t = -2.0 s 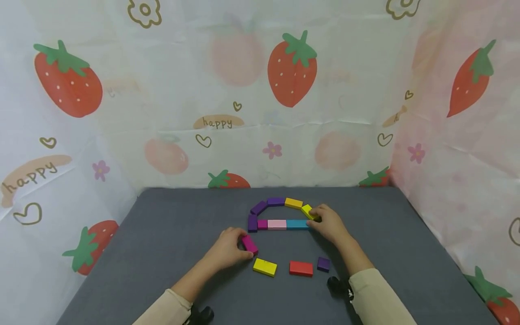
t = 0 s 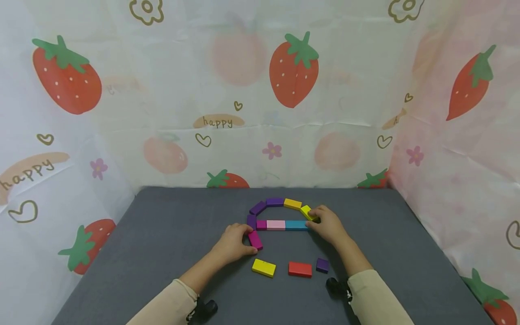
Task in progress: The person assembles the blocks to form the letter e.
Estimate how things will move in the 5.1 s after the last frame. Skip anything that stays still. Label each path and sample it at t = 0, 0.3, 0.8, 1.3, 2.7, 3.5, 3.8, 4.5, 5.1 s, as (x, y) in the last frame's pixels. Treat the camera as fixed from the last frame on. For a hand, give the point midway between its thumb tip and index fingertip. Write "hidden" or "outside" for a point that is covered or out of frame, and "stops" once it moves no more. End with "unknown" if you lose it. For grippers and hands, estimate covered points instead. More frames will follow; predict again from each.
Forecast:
left hand: (253, 235) (252, 236) (251, 221) (259, 219) stops
right hand: (301, 215) (301, 214) (301, 214) (302, 214) (300, 214) (300, 214) (300, 214) (301, 213) (284, 224)

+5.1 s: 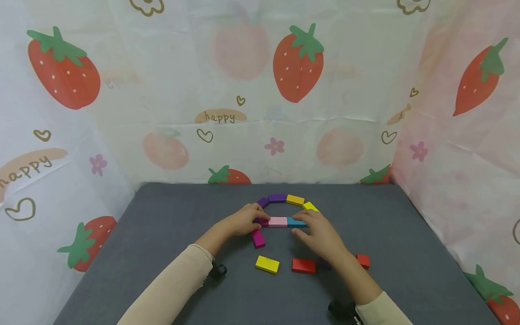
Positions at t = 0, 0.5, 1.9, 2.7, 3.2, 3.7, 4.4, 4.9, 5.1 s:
long yellow block: (267, 265) (267, 265) (267, 263) (267, 263) (269, 260) (272, 254) stops
right hand: (287, 221) (271, 234) (260, 260) (261, 260) (263, 255) (267, 248) stops

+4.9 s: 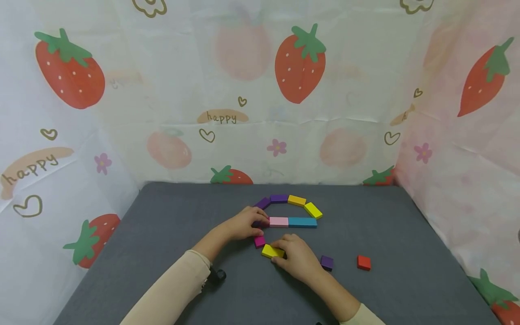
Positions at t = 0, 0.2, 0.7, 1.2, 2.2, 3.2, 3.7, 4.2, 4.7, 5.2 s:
left hand: (263, 224) (263, 224) (263, 224) (266, 229) (265, 244) stops
right hand: (267, 247) (267, 247) (267, 247) (267, 248) (269, 246) (285, 248) (286, 257) (288, 260) (291, 260) (289, 252)

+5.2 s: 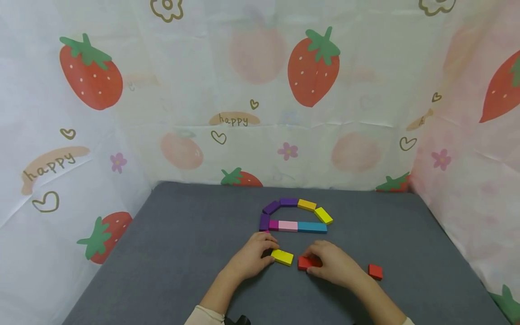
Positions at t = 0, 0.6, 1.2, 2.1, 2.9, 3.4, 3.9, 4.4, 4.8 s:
left hand: (273, 246) (273, 246) (273, 246) (274, 246) (277, 245) (294, 252) (298, 255) stops
right hand: (298, 258) (295, 256) (294, 255) (294, 254) (297, 254) (306, 245) (320, 241) (326, 252) (325, 257)

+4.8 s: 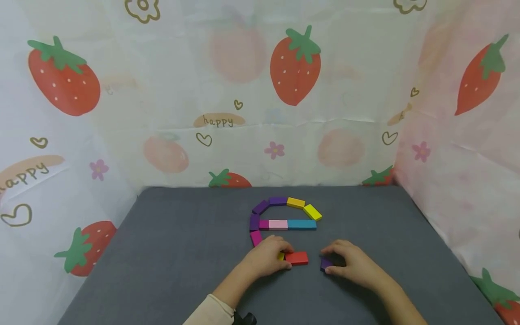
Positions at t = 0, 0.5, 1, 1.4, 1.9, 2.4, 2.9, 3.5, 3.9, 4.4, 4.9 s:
small purple square block: (326, 264) (326, 264) (326, 263) (322, 258) (315, 258) stops
right hand: (315, 254) (315, 258) (315, 257) (311, 251) (305, 250) (302, 251) (301, 252) (306, 247) (324, 241) (343, 246) (351, 253)

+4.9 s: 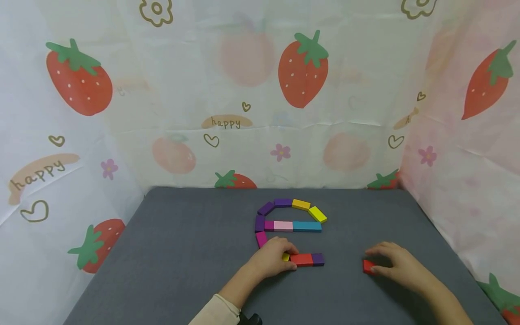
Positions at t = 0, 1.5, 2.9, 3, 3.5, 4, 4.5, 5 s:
small red square block: (369, 266) (360, 257) (330, 256) stops
right hand: (356, 254) (348, 251) (319, 250) (318, 250) (317, 252) (317, 252) (316, 253) (324, 247)

